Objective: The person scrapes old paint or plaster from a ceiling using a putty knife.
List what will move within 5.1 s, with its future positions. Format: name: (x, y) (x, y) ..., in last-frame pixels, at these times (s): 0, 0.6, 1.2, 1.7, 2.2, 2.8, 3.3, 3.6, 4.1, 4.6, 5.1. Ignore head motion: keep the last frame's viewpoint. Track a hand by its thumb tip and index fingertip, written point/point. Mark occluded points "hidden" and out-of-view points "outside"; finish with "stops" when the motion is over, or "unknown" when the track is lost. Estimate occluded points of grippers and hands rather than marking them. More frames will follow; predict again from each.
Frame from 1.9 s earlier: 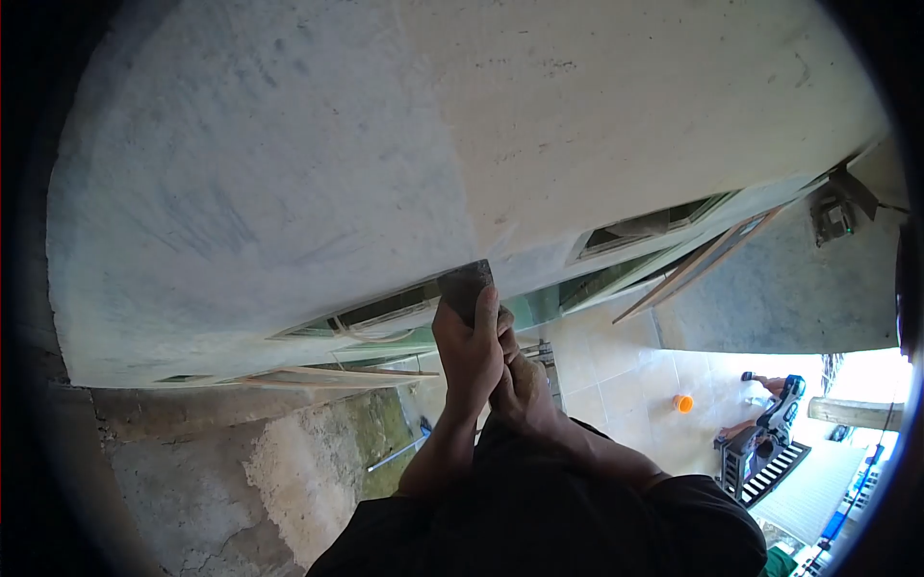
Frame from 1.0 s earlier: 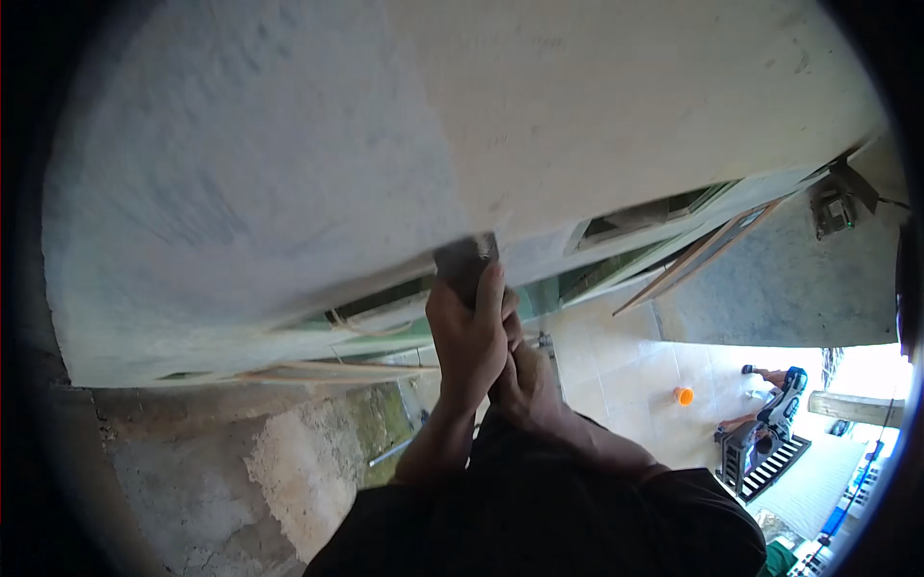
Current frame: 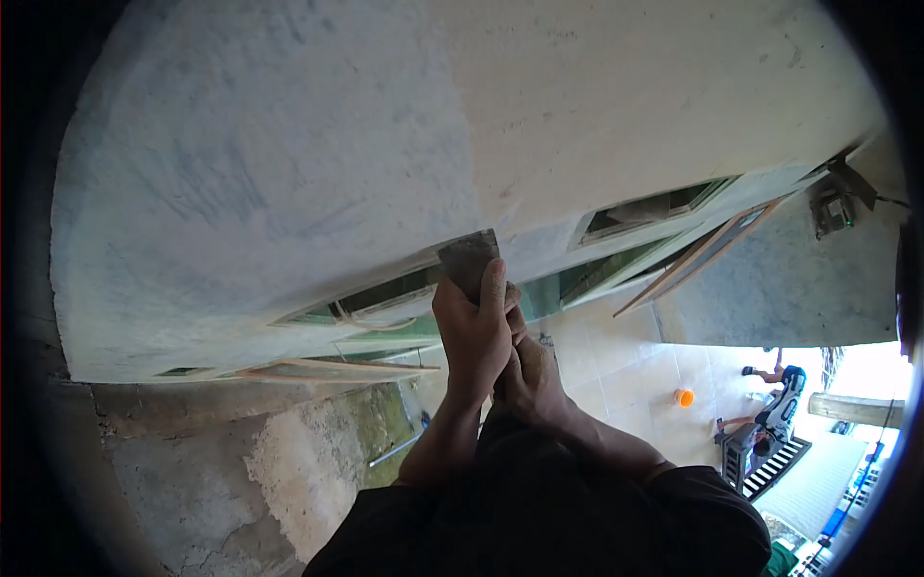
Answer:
metal putty knife: (472, 281) (527, 318) (474, 343) (461, 338) (465, 292) (466, 288) (465, 293) (466, 285) (464, 288) (467, 282) (461, 289)
left hand: (499, 256)/(493, 274) (535, 367)/(532, 344) (469, 375)/(492, 369) (463, 375)/(488, 364) (475, 360)/(487, 346) (481, 351)/(488, 354) (481, 352)/(487, 354) (480, 349)/(486, 347) (481, 352)/(488, 342) (477, 344)/(485, 347) (471, 349)/(484, 346)
right hand: (503, 340)/(491, 352) (546, 349)/(507, 353) (491, 278)/(480, 315) (500, 250)/(464, 278) (477, 263)/(448, 294) (477, 260)/(457, 298) (476, 261)/(457, 292) (474, 259)/(459, 295) (471, 261)/(463, 297) (445, 273)/(456, 299) (430, 285)/(450, 309)

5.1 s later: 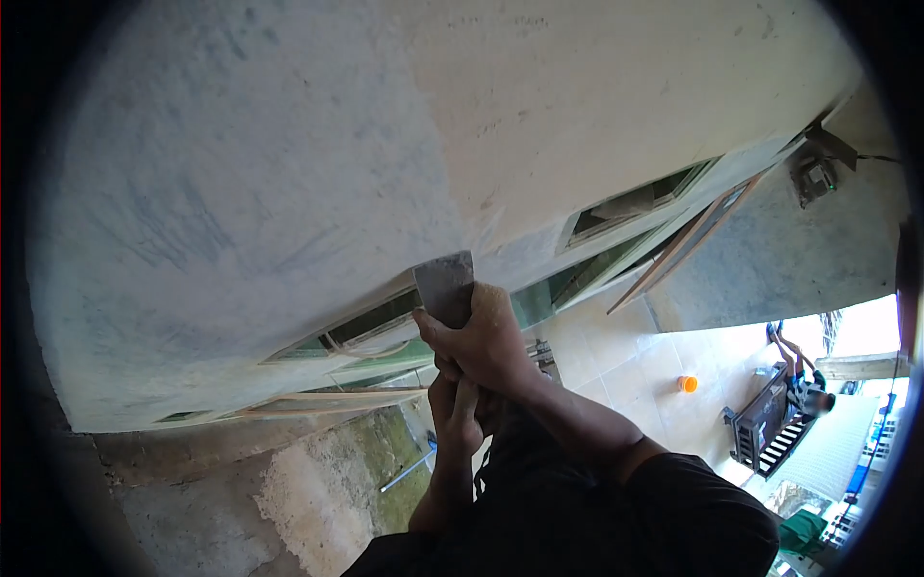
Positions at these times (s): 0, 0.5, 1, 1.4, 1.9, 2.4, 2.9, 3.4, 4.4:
metal putty knife: (450, 309) (454, 306) (456, 309) (460, 304) (458, 305) (460, 300) (456, 301) (457, 303) (502, 314)
left hand: (468, 369)/(482, 364) (474, 368)/(485, 367) (476, 375)/(486, 374) (481, 375)/(491, 376) (475, 367)/(483, 364) (478, 368)/(484, 365) (479, 372)/(484, 378) (481, 374)/(485, 379) (507, 393)/(505, 385)
right hand: (418, 309)/(442, 331) (420, 309)/(447, 332) (422, 318)/(448, 342) (423, 306)/(456, 333) (420, 305)/(453, 335) (424, 298)/(457, 334) (418, 299)/(457, 336) (419, 308)/(457, 344) (468, 323)/(496, 345)

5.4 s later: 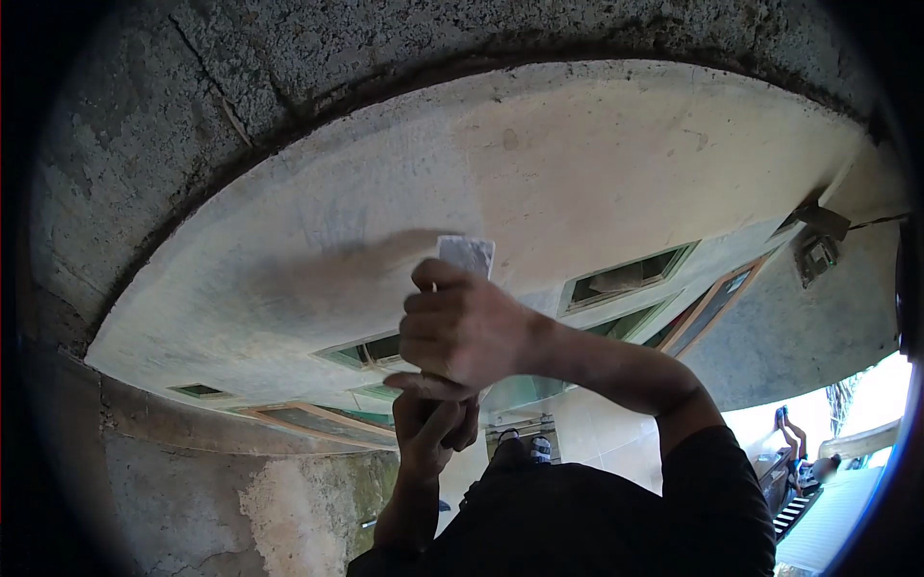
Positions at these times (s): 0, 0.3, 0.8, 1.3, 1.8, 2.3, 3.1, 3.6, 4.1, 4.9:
metal putty knife: (461, 281) (474, 260) (481, 256) (483, 261) (480, 251) (477, 260) (475, 289) (473, 283) (472, 283) (468, 268)
left hand: (453, 401)/(467, 390) (466, 386)/(481, 350) (488, 366)/(500, 364) (494, 381)/(490, 351) (483, 362)/(482, 346) (484, 366)/(481, 348) (477, 369)/(486, 391) (478, 364)/(484, 375) stops
right hand: (399, 373)/(439, 353) (419, 341)/(462, 333) (443, 345)/(477, 333) (445, 349)/(476, 337) (438, 342)/(470, 332) (437, 349)/(469, 338) (415, 323)/(465, 318) (396, 306)/(446, 311) (416, 322)/(438, 312) (384, 288)/(442, 301)

